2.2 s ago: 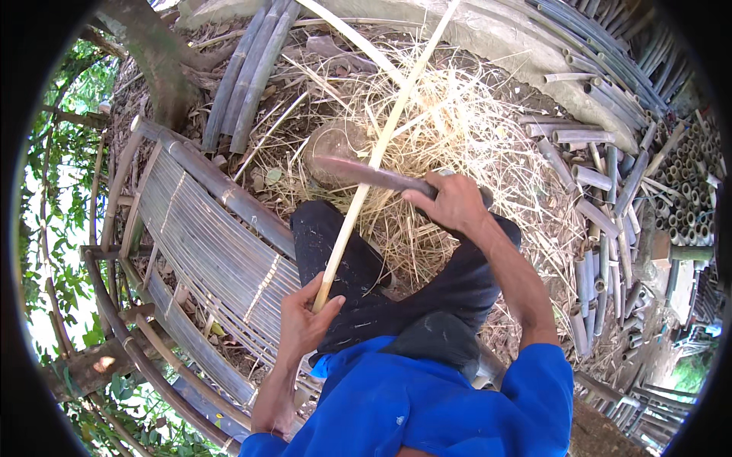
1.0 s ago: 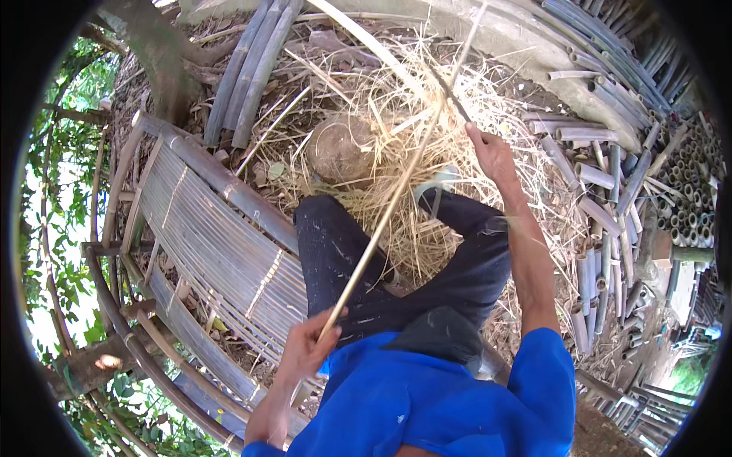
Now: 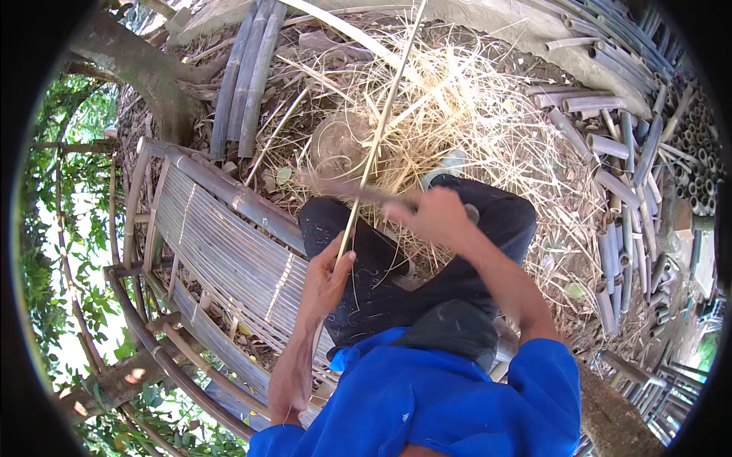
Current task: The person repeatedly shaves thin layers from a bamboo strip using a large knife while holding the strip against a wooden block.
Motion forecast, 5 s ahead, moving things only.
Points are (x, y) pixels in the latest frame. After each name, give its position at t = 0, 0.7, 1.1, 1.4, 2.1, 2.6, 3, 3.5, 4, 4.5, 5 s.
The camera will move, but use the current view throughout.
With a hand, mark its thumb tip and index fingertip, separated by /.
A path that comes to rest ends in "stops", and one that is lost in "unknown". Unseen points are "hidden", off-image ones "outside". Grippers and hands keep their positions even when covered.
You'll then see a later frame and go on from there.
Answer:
large knife with dark handle: (377, 197) (378, 183) (472, 73) (427, 104) (383, 156) (387, 148) (456, 87) (360, 205) (381, 159) (418, 122) (401, 147)
long thin bamboo strip: (361, 189) (366, 180) (395, 207) (379, 198) (357, 201) (353, 210) (370, 225) (350, 214) (355, 210) (352, 220) (338, 203)
left hand: (353, 256)/(350, 235) (341, 297)/(341, 275) (329, 368)/(330, 348) (334, 314)/(335, 295) (339, 295)/(338, 277) (317, 330)/(317, 311) (315, 352)/(321, 337) (342, 272)/(348, 250) (342, 291)/(347, 271) (313, 350)/(321, 332) (325, 273)/(332, 259)
right hand: (389, 213)/(411, 210) (390, 196)/(411, 191) (480, 89)/(497, 108) (443, 126)/(455, 142) (395, 192)/(422, 203) (401, 166)/(425, 178) (460, 104)/(478, 126) (374, 221)/(402, 212) (388, 193)/(413, 193) (422, 136)/(444, 149) (420, 173)/(435, 184)

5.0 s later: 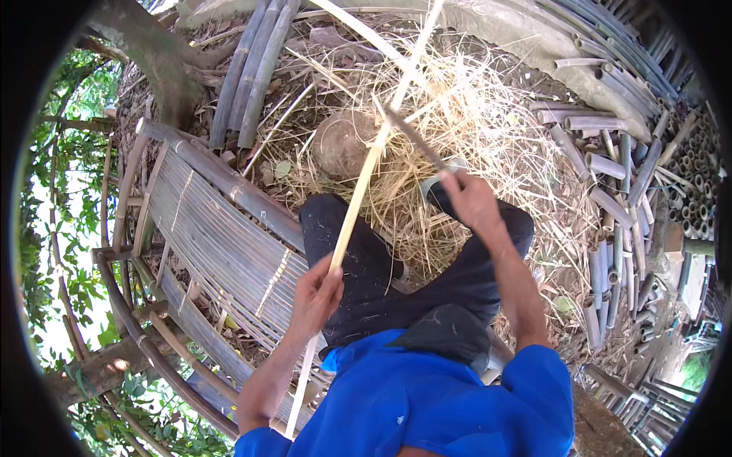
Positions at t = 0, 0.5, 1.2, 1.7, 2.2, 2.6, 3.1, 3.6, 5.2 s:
large knife with dark handle: (423, 146) (396, 150) (376, 171) (465, 80) (419, 136) (359, 191) (345, 155) (343, 141) (359, 142)
long thin bamboo strip: (358, 197) (361, 197) (349, 202) (372, 239) (258, 235) (237, 240) (247, 182) (272, 158) (281, 161)
left hand: (340, 268)/(345, 255) (346, 259)/(354, 241) (318, 306)/(327, 290) (298, 374)/(300, 357) (116, 356)/(96, 357) (117, 327)/(139, 297) (126, 255)/(148, 227) (176, 178)/(206, 156) (180, 160)/(209, 150)
right hand: (442, 174)/(452, 187) (411, 178)/(435, 183) (393, 192)/(421, 189) (477, 104)/(497, 126) (393, 140)/(395, 154) (343, 205)/(353, 209) (360, 183)/(362, 169) (342, 149)/(347, 136) (363, 151)/(370, 148)

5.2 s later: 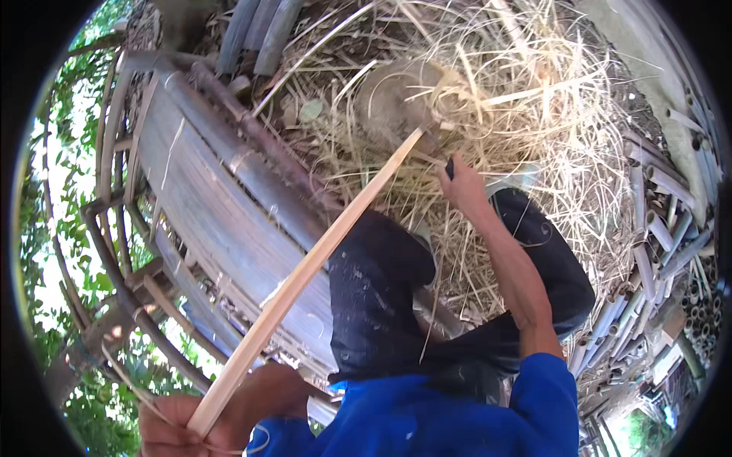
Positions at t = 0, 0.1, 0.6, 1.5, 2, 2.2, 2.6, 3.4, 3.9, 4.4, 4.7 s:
large knife with dark handle: (437, 143) (431, 161) (305, 310) (416, 166) (437, 206) (326, 286) (447, 186) (435, 174) (365, 256) (428, 174) (399, 176)
long thin bamboo strip: (292, 286) (261, 309) (292, 415) (303, 302) (314, 344) (313, 346) (309, 356) (283, 356) (295, 391) (300, 324) (284, 286)
right hand: (439, 162)/(451, 158) (431, 177)/(442, 166) (382, 363)/(381, 352) (433, 191)/(439, 183) (442, 225)/(453, 217) (409, 309)/(414, 293) (446, 218)/(453, 210) (442, 204)/(454, 197) (399, 301)/(414, 295) (432, 196)/(442, 189) (409, 205)/(418, 198)

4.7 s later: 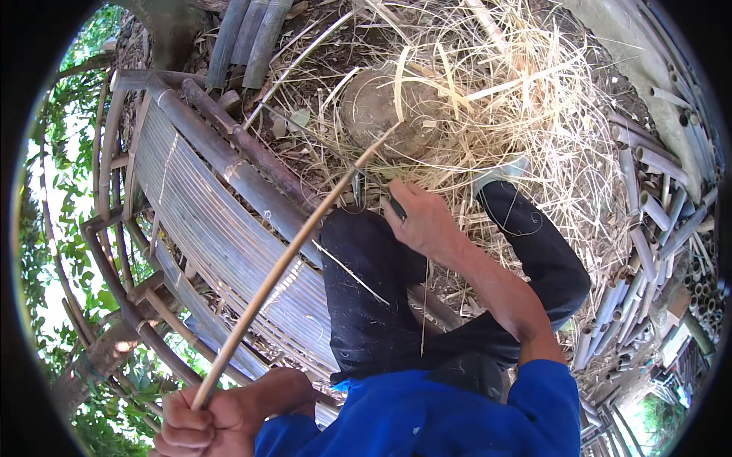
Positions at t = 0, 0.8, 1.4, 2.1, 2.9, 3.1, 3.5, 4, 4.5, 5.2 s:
large knife with dark handle: (374, 179) (380, 159) (411, 161) (331, 219) (425, 143) (408, 129) (342, 201) (416, 161) (491, 374) outside
long thin bamboo strip: (274, 274) (271, 268) (257, 302) (279, 299) (282, 268) (257, 274) (263, 296) (210, 381) (278, 433) outside
left hand: outside outside/(182, 450) outside outside outside/(194, 452) outside/(164, 444) outside outside (228, 440)/(245, 445) outside
right hand: (385, 204)/(393, 197) (402, 185)/(407, 177) (422, 195)/(431, 188) (379, 230)/(387, 225) (427, 165)/(433, 159) (424, 165)/(433, 160) (395, 218)/(406, 211) (409, 218)/(416, 213) (421, 367)/(442, 361) outside

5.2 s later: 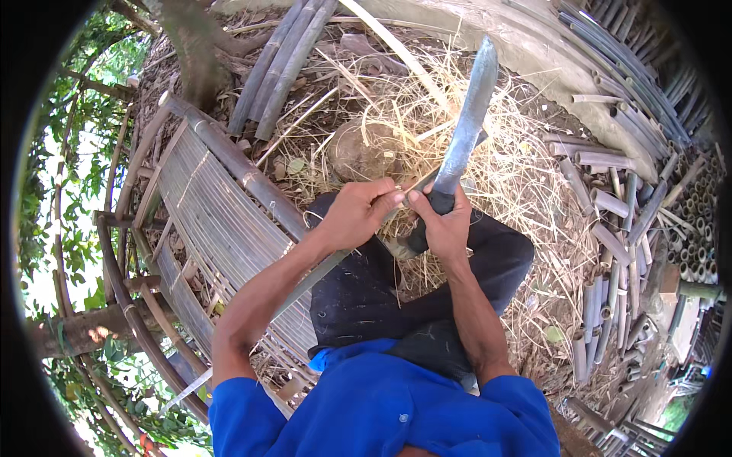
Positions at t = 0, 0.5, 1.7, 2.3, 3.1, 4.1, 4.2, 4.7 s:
large knife with dark handle: (460, 143) (411, 216) (341, 223) (321, 214) (317, 217) (360, 237) (370, 236) (404, 215)
long thin bamboo strip: (337, 257) (262, 337) (196, 327) (198, 306) (212, 300) hidden hidden hidden
long thin bamboo strip: hidden hidden hidden hidden hidden (207, 373) (201, 372) (179, 343)
left hand: (398, 200)/(388, 204) (253, 237)/(253, 239) (181, 315)/(186, 315) (189, 290)/(191, 290) (186, 286)/(188, 288) (225, 390)/(216, 386) (215, 387)/(207, 384) (180, 347)/(185, 343)
right hand: (411, 194)/(424, 191) (370, 246)/(387, 241) (326, 247)/(339, 250) (314, 241)/(323, 241) (310, 243)/(318, 245) (347, 264)/(357, 261) (354, 264)/(364, 261) (388, 245)/(396, 244)

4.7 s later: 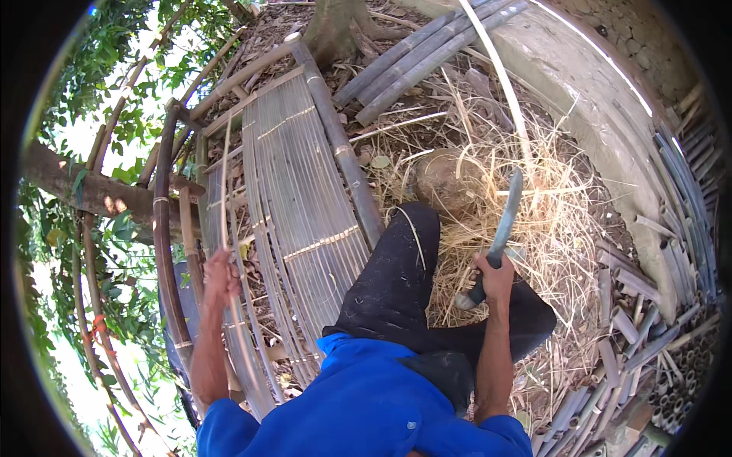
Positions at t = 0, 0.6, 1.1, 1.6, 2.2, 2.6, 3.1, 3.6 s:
large knife with dark handle: (501, 236) (477, 225) (499, 234) (339, 283) (308, 278) (408, 238) (529, 244) (349, 293)
long thin bamboo strip: (226, 246) (198, 243) (173, 156) (245, 232) (294, 315) (337, 318) (393, 333) (326, 354)
pale narrow bamboo strip: hidden (198, 267) (198, 267) (198, 267) (198, 267) (198, 267) (192, 347) (221, 302)
left hand: (226, 249)/(233, 249) (186, 170)/(193, 174) outside outside (180, 280)/(158, 236) (237, 348)/(222, 333) (243, 330)/(243, 341) (268, 295)/(266, 309)
right hand: (478, 254)/(482, 257) (453, 251)/(460, 253) (475, 260)/(480, 262) (342, 343)/(354, 312) (299, 288)/(302, 270) (400, 257)/(404, 233) (516, 285)/(518, 251) (341, 324)/(349, 305)

